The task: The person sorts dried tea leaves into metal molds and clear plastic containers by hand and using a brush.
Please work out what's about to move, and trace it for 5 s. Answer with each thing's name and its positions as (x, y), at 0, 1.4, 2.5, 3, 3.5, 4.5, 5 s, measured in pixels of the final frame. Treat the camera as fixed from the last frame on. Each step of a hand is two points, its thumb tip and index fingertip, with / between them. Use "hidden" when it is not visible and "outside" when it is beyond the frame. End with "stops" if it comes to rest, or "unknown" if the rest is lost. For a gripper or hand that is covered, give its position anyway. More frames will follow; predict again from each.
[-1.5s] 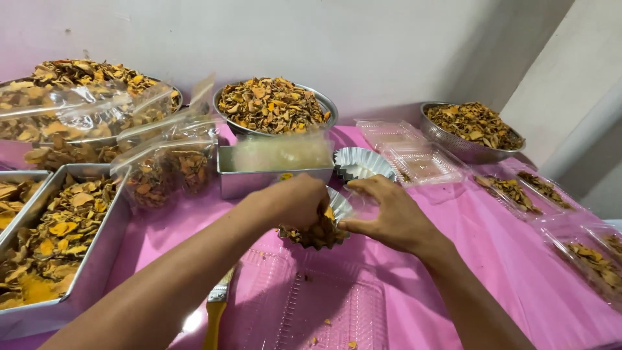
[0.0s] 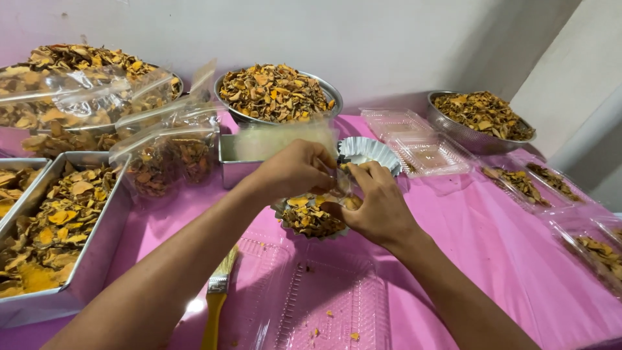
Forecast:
small clear zip bag for dried pieces: (350, 190) (355, 192) (356, 192) (363, 184) (368, 195) stops
left hand: (333, 186)/(334, 175) (331, 184)/(330, 181) (342, 195)/(356, 183) (340, 173)/(359, 150) (323, 191)/(322, 192) (311, 192)/(324, 194) (310, 175)/(325, 175)
right hand: (333, 206)/(347, 166) (341, 212)/(350, 163) (329, 205)/(348, 160) (331, 208)/(358, 149) (342, 215)/(360, 163) (338, 219)/(359, 170) (336, 215)/(357, 165)

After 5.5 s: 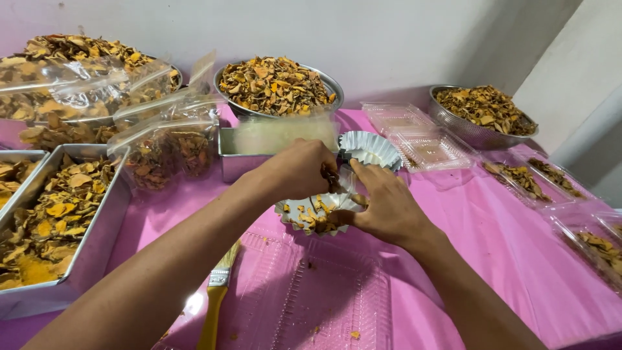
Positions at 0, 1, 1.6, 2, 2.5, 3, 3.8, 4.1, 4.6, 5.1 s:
small clear zip bag for dried pieces: (358, 191) (356, 191) (375, 215) (376, 194) (370, 191) (363, 188) (357, 187) (357, 187) (360, 187) (367, 183)
left hand: (323, 184)/(336, 184) (347, 183)/(348, 171) (331, 212)/(331, 205) (336, 231)/(338, 222) (328, 185)/(332, 191) (344, 161)/(342, 162) (350, 173)/(351, 176) (348, 172)/(348, 163) (352, 176)/(354, 166) (389, 188)/(367, 215)
right hand: (325, 217)/(351, 163) (323, 210)/(347, 168) (352, 193)/(352, 177) (350, 203)/(363, 159) (344, 211)/(361, 162) (331, 213)/(356, 160) (329, 210)/(355, 158) (329, 205)/(356, 154) (333, 200)/(351, 158) (329, 194)/(336, 169)

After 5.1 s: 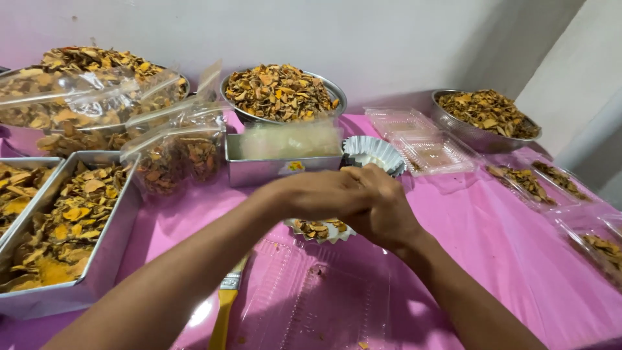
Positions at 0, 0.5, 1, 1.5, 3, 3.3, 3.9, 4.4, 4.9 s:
small clear zip bag for dried pieces: (370, 187) (378, 183) (382, 182) (379, 181) (372, 200) (370, 194) (380, 225) stops
left hand: (391, 191)/(370, 218) (385, 142)/(371, 169) (411, 203)/(383, 218) (331, 178)/(323, 186) (339, 193)/(339, 195) (353, 187)/(356, 182) (330, 209)/(328, 210) (321, 225)/(348, 222) (329, 233)/(337, 234)
right hand: (333, 198)/(339, 174) (339, 198)/(358, 169) (352, 185)/(360, 159) (350, 197)/(365, 166) (348, 224)/(354, 175) (337, 217)/(349, 170) (348, 209)/(350, 196) stops

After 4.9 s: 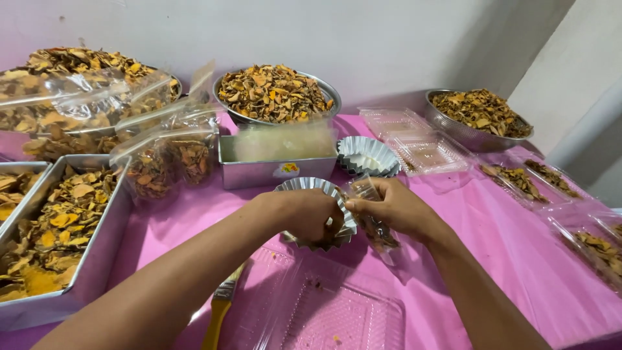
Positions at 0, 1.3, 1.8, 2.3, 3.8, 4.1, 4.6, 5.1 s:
small clear zip bag for dried pieces: (375, 225) (368, 211) (367, 210) (372, 211) (380, 174) (390, 181) (351, 205) (353, 242)
left hand: (322, 235)/(330, 236) (312, 237)/(310, 229) (321, 240)/(327, 235) (325, 196)/(319, 202) (360, 140)/(372, 149) (364, 195)/(360, 199) (329, 180)/(332, 187) (357, 218)/(326, 226)
right hand: (343, 212)/(346, 198) (338, 203)/(353, 179) (341, 214)/(348, 189) (344, 217)/(354, 187) (341, 183)/(386, 149) (358, 183)/(401, 154) (379, 176)/(363, 163) (349, 199)/(339, 210)

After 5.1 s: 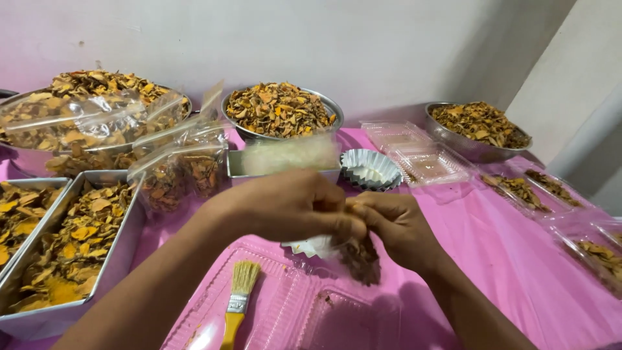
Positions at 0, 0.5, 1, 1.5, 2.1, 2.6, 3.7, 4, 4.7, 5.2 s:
small clear zip bag for dried pieces: (358, 251) (356, 246) (354, 241) (331, 228) (348, 243) (354, 251) (356, 238) (350, 231) (268, 79) (207, 158)
left hand: (361, 227)/(332, 235) (275, 147)/(256, 170) (357, 218)/(306, 216) (330, 207)/(313, 228) (338, 206)/(322, 214) (344, 206)/(314, 210) (339, 197)/(298, 213) (347, 206)/(345, 201) (224, 62)/(219, 78) (181, 123)/(182, 135)
right hand: (354, 209)/(344, 220) (438, 146)/(420, 144) (344, 257)/(337, 239) (363, 221)/(338, 182) (352, 207)/(346, 202) (359, 204)/(358, 213) (381, 197)/(363, 201) (372, 196)/(355, 199) (391, 169)/(390, 150) (394, 170)/(394, 162)

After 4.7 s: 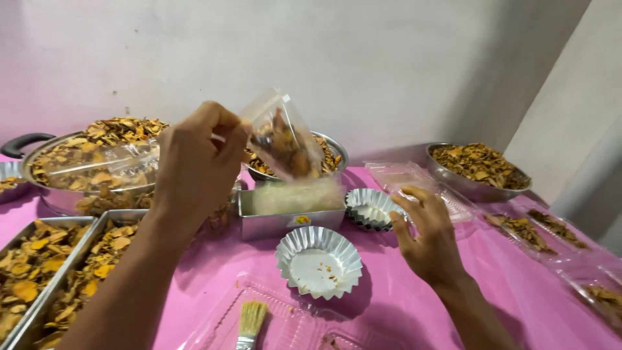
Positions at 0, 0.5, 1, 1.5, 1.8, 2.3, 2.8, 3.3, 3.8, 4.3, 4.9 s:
small clear zip bag for dried pieces: (283, 141) (224, 205) (210, 219) (201, 229) stops
fluted round metal mold: (319, 262) (319, 262) (319, 262) (319, 262) (329, 260) (269, 271) (267, 272) (341, 253) (331, 268) stops
yellow-handled brush: (247, 340) (247, 340) (247, 340) (246, 318) (239, 289) (275, 297) (253, 322) (253, 291) (257, 280) (250, 286) (260, 288)
clear plastic clamshell container: (306, 329) (306, 329) (306, 329) (306, 329) (306, 329) (306, 329) (306, 329) (306, 329) (306, 329) outside (484, 308)
left hand: (246, 126)/(240, 139) (203, 173)/(203, 184) (203, 218)/(199, 199) outside/(249, 330) (234, 309)/(241, 302) (243, 328)/(277, 293) outside/(252, 318) (238, 323)/(262, 282) (224, 316)/(243, 283) (224, 318)/(242, 282) (249, 310)/(253, 291)
right hand: (394, 215)/(393, 196) (397, 216)/(397, 207) (384, 227)/(387, 215) (343, 260)/(361, 249) (369, 247)/(366, 255) (334, 259)/(334, 249) (337, 267)/(339, 262) (382, 243)/(382, 252) outside outside (530, 268)/(509, 267)

